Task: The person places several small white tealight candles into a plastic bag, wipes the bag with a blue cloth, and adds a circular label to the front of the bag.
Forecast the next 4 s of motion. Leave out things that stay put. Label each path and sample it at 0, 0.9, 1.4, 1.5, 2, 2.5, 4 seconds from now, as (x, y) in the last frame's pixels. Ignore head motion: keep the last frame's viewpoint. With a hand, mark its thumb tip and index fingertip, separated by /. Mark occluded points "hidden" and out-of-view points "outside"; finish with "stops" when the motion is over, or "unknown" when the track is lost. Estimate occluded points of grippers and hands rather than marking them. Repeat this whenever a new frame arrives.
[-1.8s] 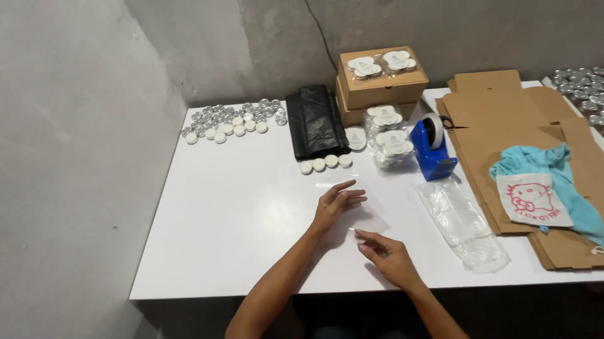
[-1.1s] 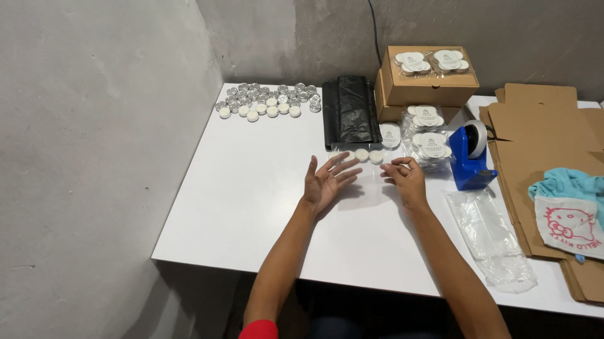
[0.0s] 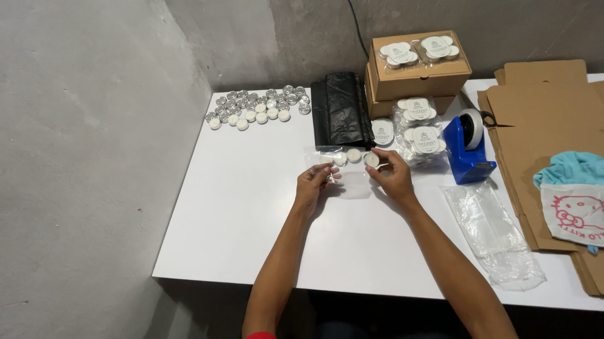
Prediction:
clear plastic bag: (338, 169) (365, 178) (360, 172) (359, 168) (327, 154) (338, 152) (356, 181)
white tealight candle: (372, 159) (354, 185) (349, 187) (350, 185) (324, 171) (327, 176) (342, 191)
white tealight candle: (354, 155) (354, 155) (354, 155) (354, 155) (353, 156) (370, 133) (350, 177)
left hand: (329, 168)/(331, 164) (339, 172)/(355, 167) (328, 169)/(347, 161) (327, 169)/(347, 162) (310, 160)/(319, 152) (311, 162)/(322, 152) (343, 177)/(351, 170)
right hand: (365, 169)/(371, 150) (377, 163)/(370, 155) (371, 154)/(363, 152) (372, 146)/(366, 150) (346, 165)/(362, 156) (369, 143)/(374, 127) (366, 178)/(361, 175)

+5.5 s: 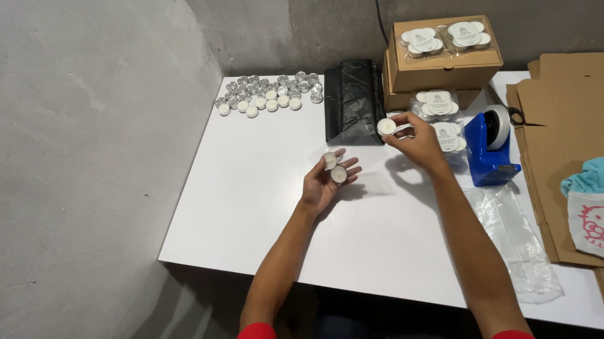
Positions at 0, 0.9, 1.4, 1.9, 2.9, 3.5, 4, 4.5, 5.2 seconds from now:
clear plastic bag: (353, 153) (364, 161) (364, 163) (297, 147) (356, 157) (355, 164) (353, 162) (389, 193) (391, 203)
white tealight candle: (328, 161) (340, 166) (343, 168) (288, 152) (335, 164) (341, 168) (336, 170) (376, 200) (378, 213)
white tealight candle: (339, 174) (346, 179) (349, 182) (301, 159) (343, 176) (349, 181) (350, 180) (394, 206) (401, 218)
white tealight candle: (386, 127) (387, 151) (364, 175) (307, 145) (357, 169) (364, 174) (362, 171) (399, 192) (402, 203)
white tealight candle: (336, 154) (336, 154) (336, 154) (336, 154) (389, 142) (358, 159) (347, 160) (381, 188) (381, 202)
left hand: (321, 157)/(343, 149) (332, 160)/(355, 156) (336, 163)/(357, 158) (285, 148)/(295, 138) (333, 160)/(350, 152) (348, 166)/(358, 158) (345, 165)/(351, 159) (371, 196)/(379, 177) (388, 211)/(394, 190)
right hand: (385, 140)/(391, 119) (394, 165)/(389, 142) (382, 169)/(374, 160) (379, 149)/(374, 143) (393, 155)/(395, 134) (372, 167)/(363, 144) (374, 168)/(377, 120) (392, 178)/(387, 171) (393, 188)/(390, 175)

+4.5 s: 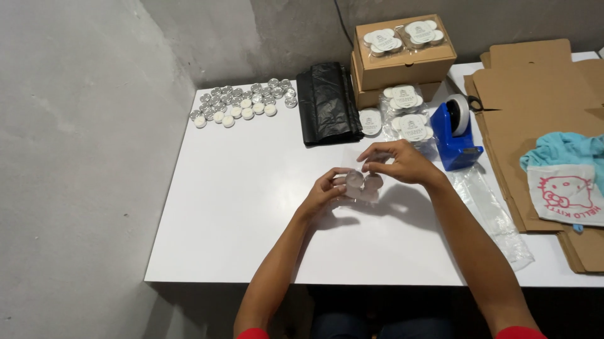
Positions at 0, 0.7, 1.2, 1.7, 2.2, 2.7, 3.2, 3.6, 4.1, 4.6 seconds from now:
white tealight candle: (353, 191) (357, 204) (350, 197) (351, 198) (348, 197) (348, 200) (349, 200) (350, 199) (348, 200) hidden
white tealight candle: (370, 195) (378, 206) (367, 194) (369, 195) (365, 195) (366, 199) (366, 200) (367, 198) (365, 198) hidden
white tealight candle: (374, 182) (378, 192) (360, 180) (364, 179) (362, 179) (364, 185) (365, 185) (366, 185) (364, 186) hidden
white tealight candle: (355, 178) (356, 192) (343, 183) (345, 181) (343, 182) (347, 186) (348, 185) (349, 185) (347, 186) hidden
round white label: (370, 121) (370, 121) (370, 121) (376, 120) (384, 119) (377, 127) (391, 129) (365, 137) (357, 167) (356, 186)
left hand: (347, 188)/(354, 170) (365, 200)/(369, 180) (355, 188)/(359, 171) (342, 186)/(362, 173) (336, 185)/(357, 169) (342, 188)/(363, 167) (341, 190)/(363, 171) (341, 189)/(362, 171) (341, 188)/(356, 175) (345, 184)/(359, 171)
right hand: (364, 168)/(359, 162) (367, 178)/(362, 166) (375, 130)/(374, 123) (370, 128)/(370, 128) (389, 121)/(397, 118) (385, 142)/(388, 119) (391, 121)/(375, 107) (371, 132)/(365, 116) (362, 155)/(353, 150) (362, 172)/(356, 170)

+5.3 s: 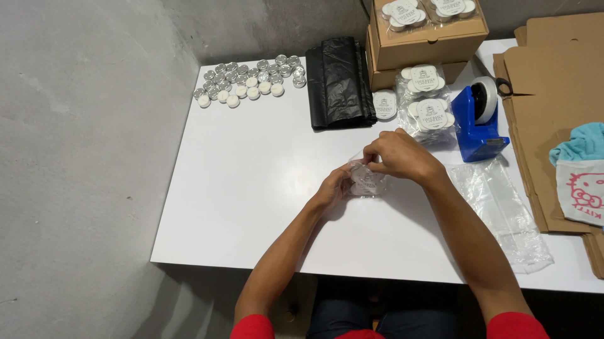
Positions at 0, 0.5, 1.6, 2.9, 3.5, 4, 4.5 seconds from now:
clear plastic bag: (367, 176) (369, 175) (377, 177) (384, 198) (385, 208) (385, 204) (380, 201)
left hand: (354, 174)/(370, 156) (353, 174)/(375, 154) (358, 172)/(362, 166) (367, 209)/(369, 202) (366, 226)/(366, 225) (363, 207)/(365, 209) (347, 192)/(346, 177)
right hand: (371, 167)/(368, 167) (378, 142)/(388, 138) (388, 172)/(390, 159) (407, 200)/(406, 200) (411, 220)/(411, 219) (409, 199)/(404, 201) (396, 203)/(399, 196)

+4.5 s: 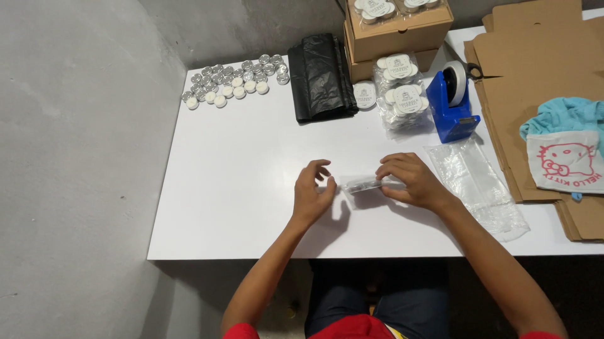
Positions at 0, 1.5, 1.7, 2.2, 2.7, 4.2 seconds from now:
clear plastic bag: (363, 186) (369, 172) (366, 171) (364, 166) (363, 166) (375, 194)
left hand: (331, 179)/(329, 164) (355, 178)/(358, 171) (353, 177)/(355, 170) (349, 176)/(351, 168) (349, 175)/(350, 169) (367, 198)/(370, 194)
right hand: (379, 187)/(381, 181) (468, 112)/(471, 112) (466, 108)/(467, 109) (472, 122)/(472, 130) (473, 129)/(468, 133) (376, 186)/(378, 184)

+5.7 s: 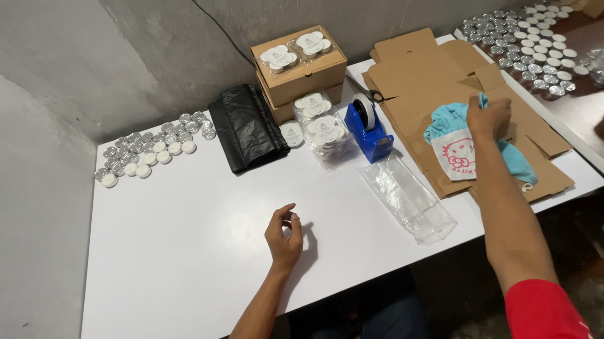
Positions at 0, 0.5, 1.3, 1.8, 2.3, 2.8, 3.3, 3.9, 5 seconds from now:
blue Hello Kitty cloth: (467, 139) (412, 172) (314, 229) (315, 225) (311, 225) (315, 226) (317, 228) stops
white tealight candle: (143, 170) (143, 170) (143, 170) (142, 168) (243, 190) (278, 189) (278, 192) (280, 193) (283, 197)
left hand: (293, 217)/(294, 208) (284, 217)/(285, 208) (162, 197)/(152, 196) (151, 171)/(138, 174) (248, 196)/(237, 186) (282, 196)/(271, 181) (282, 199)/(272, 186) (282, 201)/(272, 188) (286, 205)/(277, 192)

